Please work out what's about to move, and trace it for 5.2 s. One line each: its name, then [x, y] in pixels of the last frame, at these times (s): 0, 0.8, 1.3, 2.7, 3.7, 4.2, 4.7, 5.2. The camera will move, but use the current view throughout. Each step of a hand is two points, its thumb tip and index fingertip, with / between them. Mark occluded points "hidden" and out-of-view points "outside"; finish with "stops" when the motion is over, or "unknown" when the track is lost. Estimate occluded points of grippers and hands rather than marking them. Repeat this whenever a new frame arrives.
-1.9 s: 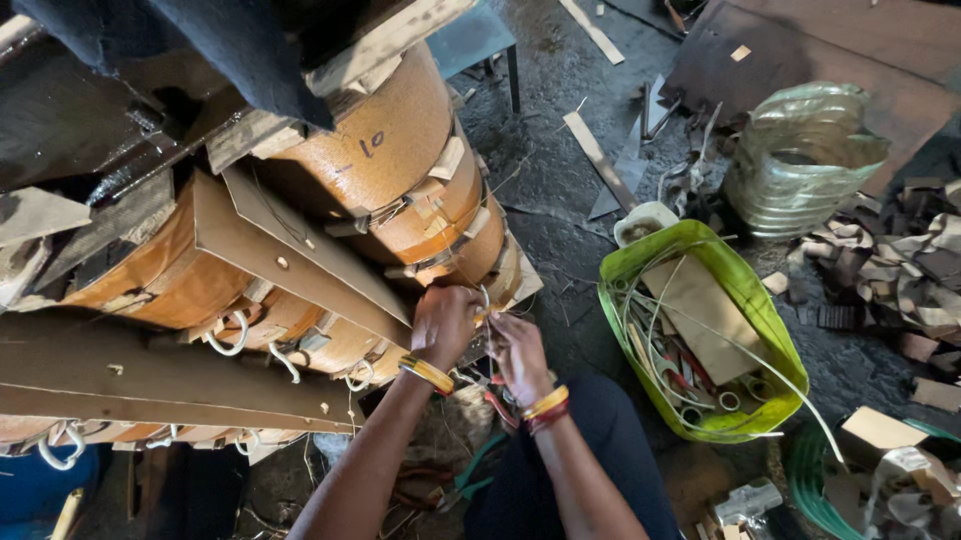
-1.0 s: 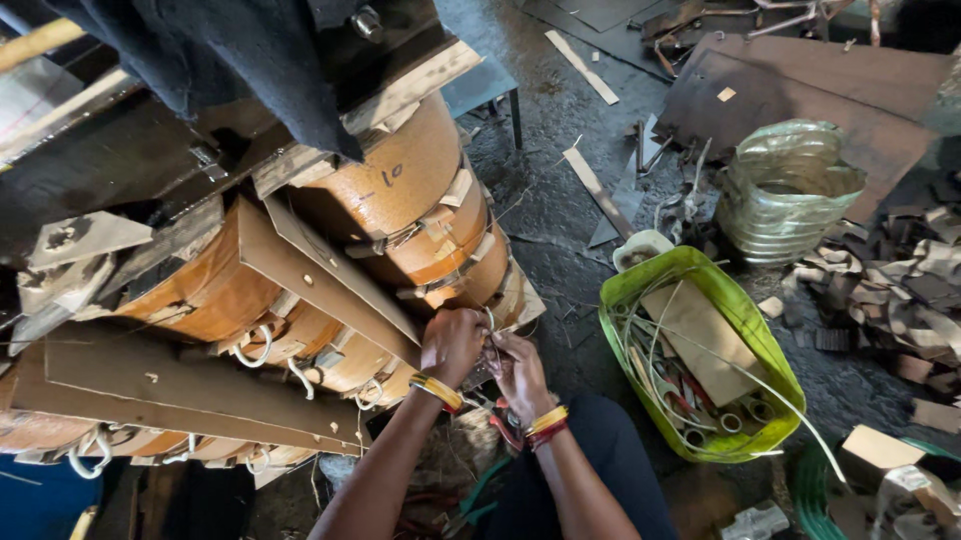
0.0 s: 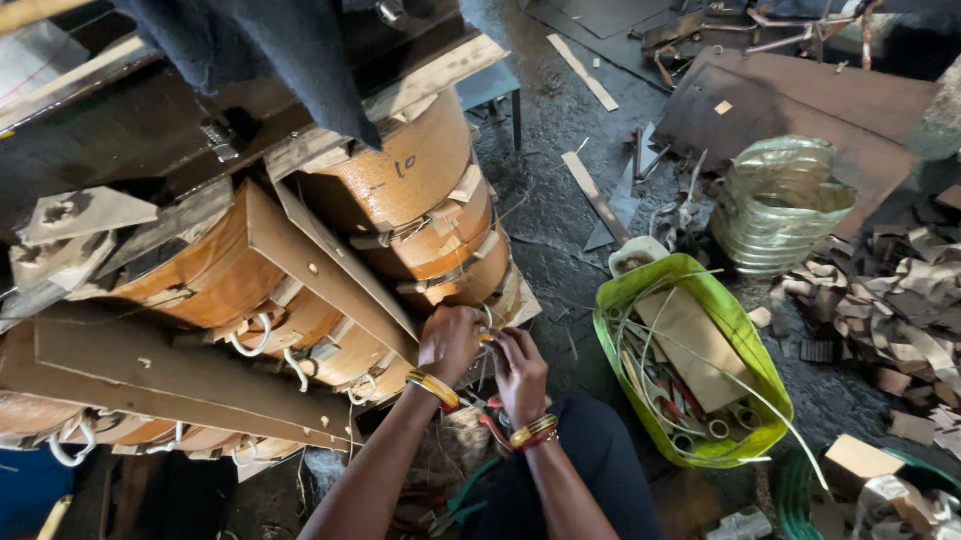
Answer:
green-handled cutting pliers: [468, 494] [468, 494] [468, 494] [468, 494] [482, 430] [488, 404] [483, 389] [481, 389]
right hand: [495, 346]/[501, 340] [492, 338]/[490, 329] [496, 336]/[495, 344] [519, 375]/[510, 374] [471, 492]/[469, 482] [471, 404]/[470, 399] [472, 389]/[467, 384] [471, 387]/[466, 376]

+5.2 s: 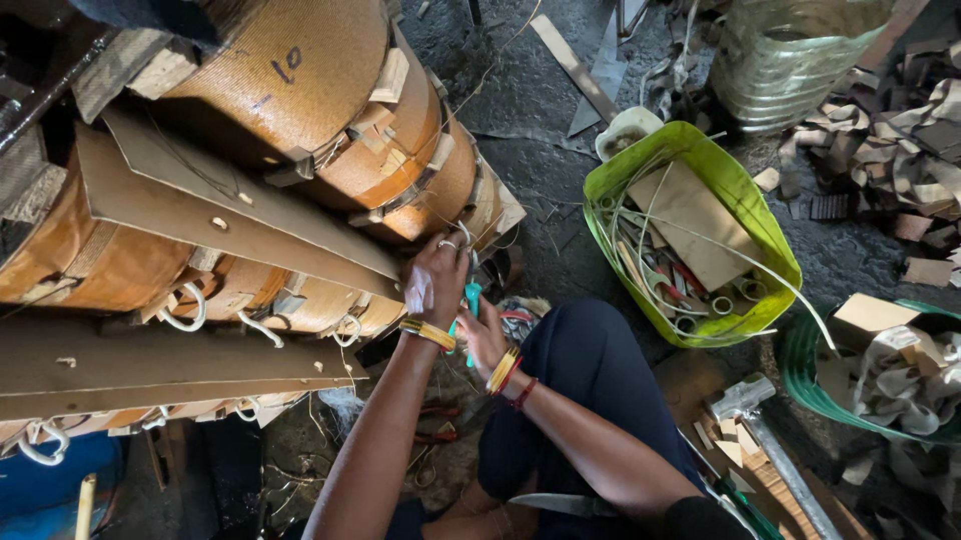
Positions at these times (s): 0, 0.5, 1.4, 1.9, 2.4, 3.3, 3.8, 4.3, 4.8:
green-handled cutting pliers: [471, 307] [472, 306] [475, 320] [463, 372] [440, 380] [394, 397] stops
steel knife: [559, 504] [559, 504] [559, 504] [559, 504] [559, 504] [559, 504] [559, 504] [554, 509] [591, 394]
thin copper lead wire: hidden hidden hidden hidden [368, 217] [343, 221] [330, 223] hidden hidden
left hand: [465, 253]/[462, 240] [466, 249]/[462, 239] [459, 254]/[456, 239] [455, 245]/[453, 238] [394, 257]/[400, 222] [377, 192]/[377, 185] [325, 237]/[342, 217] [353, 263]/[358, 229] [353, 262]/[356, 229]
right hand: [460, 307]/[454, 296] [459, 304]/[452, 291] [470, 314]/[467, 318] [462, 346]/[457, 349] [442, 349]/[439, 347] [438, 370]/[438, 353] [438, 373]/[433, 354] [584, 510]/[562, 494] [601, 412]/[599, 417]

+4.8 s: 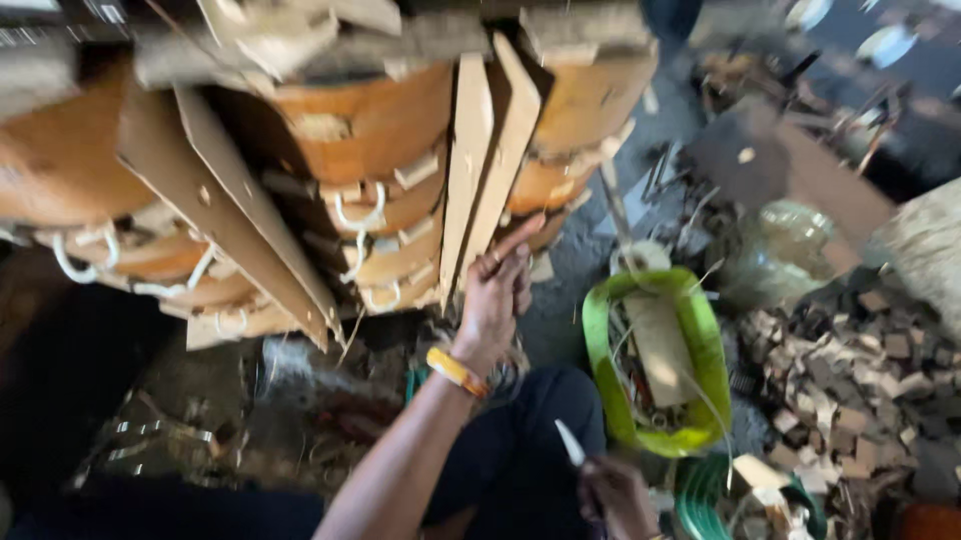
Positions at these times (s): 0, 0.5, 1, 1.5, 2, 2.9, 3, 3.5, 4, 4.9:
steel knife: [575, 451] [580, 227] [545, 228] [541, 232] [549, 224] [523, 272] [526, 279] [530, 289] hidden hidden
thin copper lead wire: hidden hidden [543, 210] [544, 211] [543, 217] [540, 228] [546, 232] [549, 237] [541, 236] [529, 237]
left hand: [527, 250]/[538, 226] [529, 246]/[540, 223] [525, 251]/[536, 236] [523, 257]/[535, 243] [522, 262]/[533, 260] [520, 280]/[520, 281] [524, 288]/[520, 288] [526, 298]/[528, 302] [512, 315]/[515, 322] [498, 283]/[526, 287]
right hand: [590, 469]/[583, 474] [584, 242]/[593, 231] [576, 227]/[565, 225] [583, 245]/[574, 238] [586, 245]/[585, 246] [568, 281]/[555, 267] [566, 268]/[559, 255] [573, 278]/[557, 265] [560, 286]/[557, 274] [607, 271]/[604, 271]

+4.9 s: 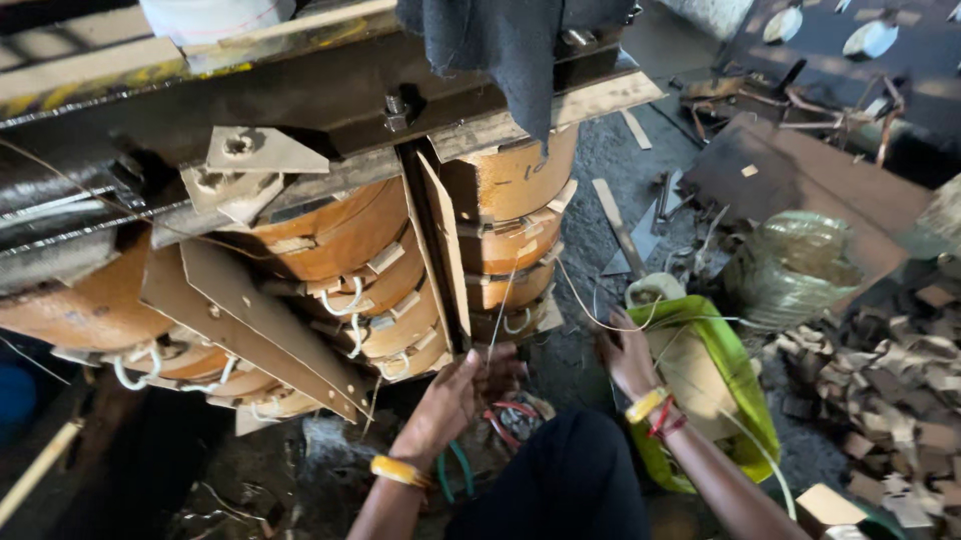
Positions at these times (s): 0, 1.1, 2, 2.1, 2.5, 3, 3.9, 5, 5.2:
green-handled cutting pliers: [453, 465] [453, 465] [453, 465] [453, 465] [453, 465] [453, 465] hidden [519, 377] [524, 376]
thin copper lead wire: [502, 309] hidden [515, 330] [517, 330] [517, 332] [518, 337] [501, 325] [505, 313] [504, 311]
left hand: [478, 354]/[508, 354] [544, 343]/[551, 329] [555, 375]/[566, 372] [555, 377]/[566, 375] [555, 385]/[565, 390] [553, 399]/[560, 397] [491, 373]/[514, 369] [490, 391]/[482, 345] [500, 394]/[485, 351]
right hand: [594, 325]/[592, 326] [570, 317]/[558, 311] [563, 333]/[558, 328] [571, 325]/[563, 323] [574, 351]/[566, 346] [604, 394]/[597, 389] [419, 464]/[426, 459] [516, 409]/[518, 409] [519, 408]/[520, 405]

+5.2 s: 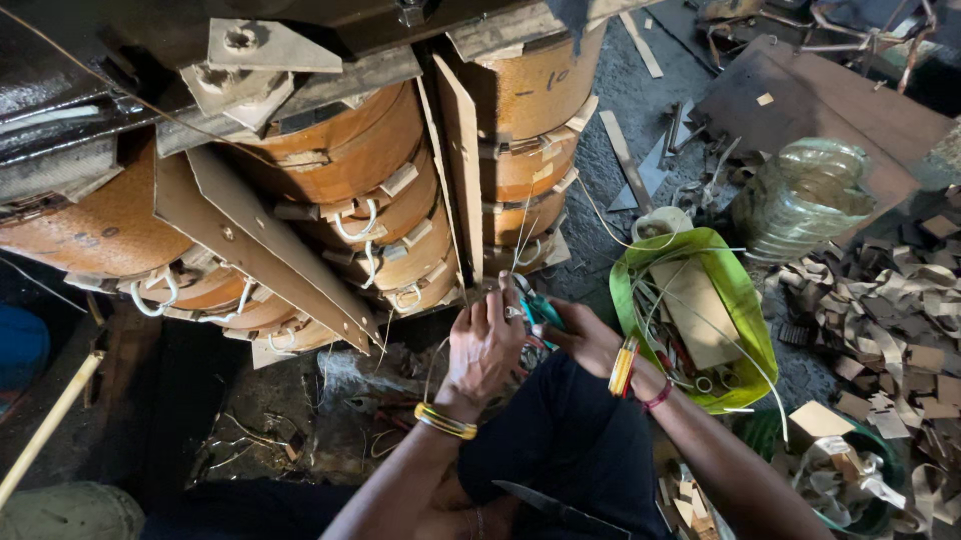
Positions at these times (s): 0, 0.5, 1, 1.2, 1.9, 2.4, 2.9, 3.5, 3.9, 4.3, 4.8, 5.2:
green-handled cutting pliers: [533, 306] [531, 299] [516, 381] [481, 394] [459, 362] [453, 353] [446, 381] [427, 426] [430, 426] [433, 424] [475, 395] [498, 387]
white insulating sleeve: [50, 117] [50, 117] [50, 117] [50, 117] [50, 117] hidden hidden [368, 415] [373, 422] [359, 390] [480, 343] [515, 314]
left hand: [516, 317]/[501, 274] [508, 317]/[495, 279] [248, 421]/[247, 411] [242, 456]/[238, 445] [65, 335]/[46, 337] outside/[9, 102] [274, 372]/[276, 358] [364, 428]/[368, 403] [366, 433]/[372, 408] [371, 441]/[368, 403] [455, 393]/[464, 366] [508, 263]/[525, 222]
right hand: [533, 333]/[534, 330] [528, 326]/[531, 325] [515, 401]/[524, 398] [487, 407]/[488, 383] [442, 385]/[440, 362] [437, 366]/[438, 355] [438, 404]/[441, 394] [428, 451]/[400, 416] [420, 449]/[401, 414] [432, 442]/[420, 404] [494, 345]/[488, 340] [561, 240]/[558, 235]

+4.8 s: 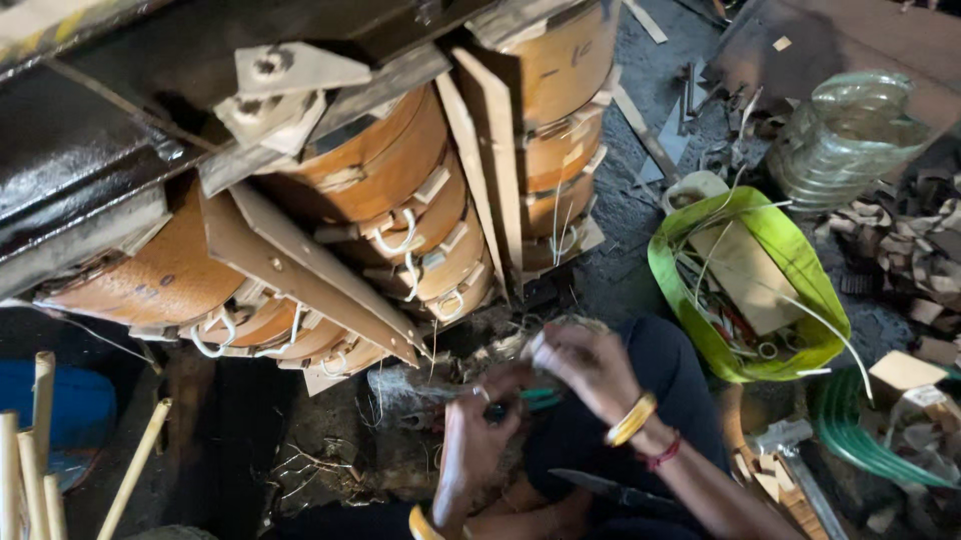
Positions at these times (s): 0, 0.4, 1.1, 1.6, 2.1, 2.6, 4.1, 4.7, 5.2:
green-handled cutting pliers: [533, 399] [556, 389] [556, 389] [556, 389] [556, 389] [556, 389] [556, 389] hidden hidden
white insulating sleeve: [533, 347] [565, 313] [623, 252] [616, 248] [617, 255] [611, 252] [576, 218] stops
thin copper lead wire: [557, 214] [557, 214] [591, 217] [586, 214] [587, 214] [582, 211] [581, 232] stops
left hand: [514, 400]/[520, 372] [552, 262]/[565, 217] [592, 243]/[591, 210] [589, 243]/[587, 212] [586, 241]/[585, 209] [581, 245]/[580, 212] [577, 259]/[574, 248] [590, 234]/[588, 222] [595, 235]/[589, 219]
right hand: [548, 348]/[541, 342] [603, 231]/[599, 226] [633, 264]/[625, 238] [631, 262]/[619, 239] [631, 269]/[616, 245] [624, 269]/[618, 249] [609, 271]/[602, 258] [614, 272]/[603, 255] [618, 277]/[607, 265]

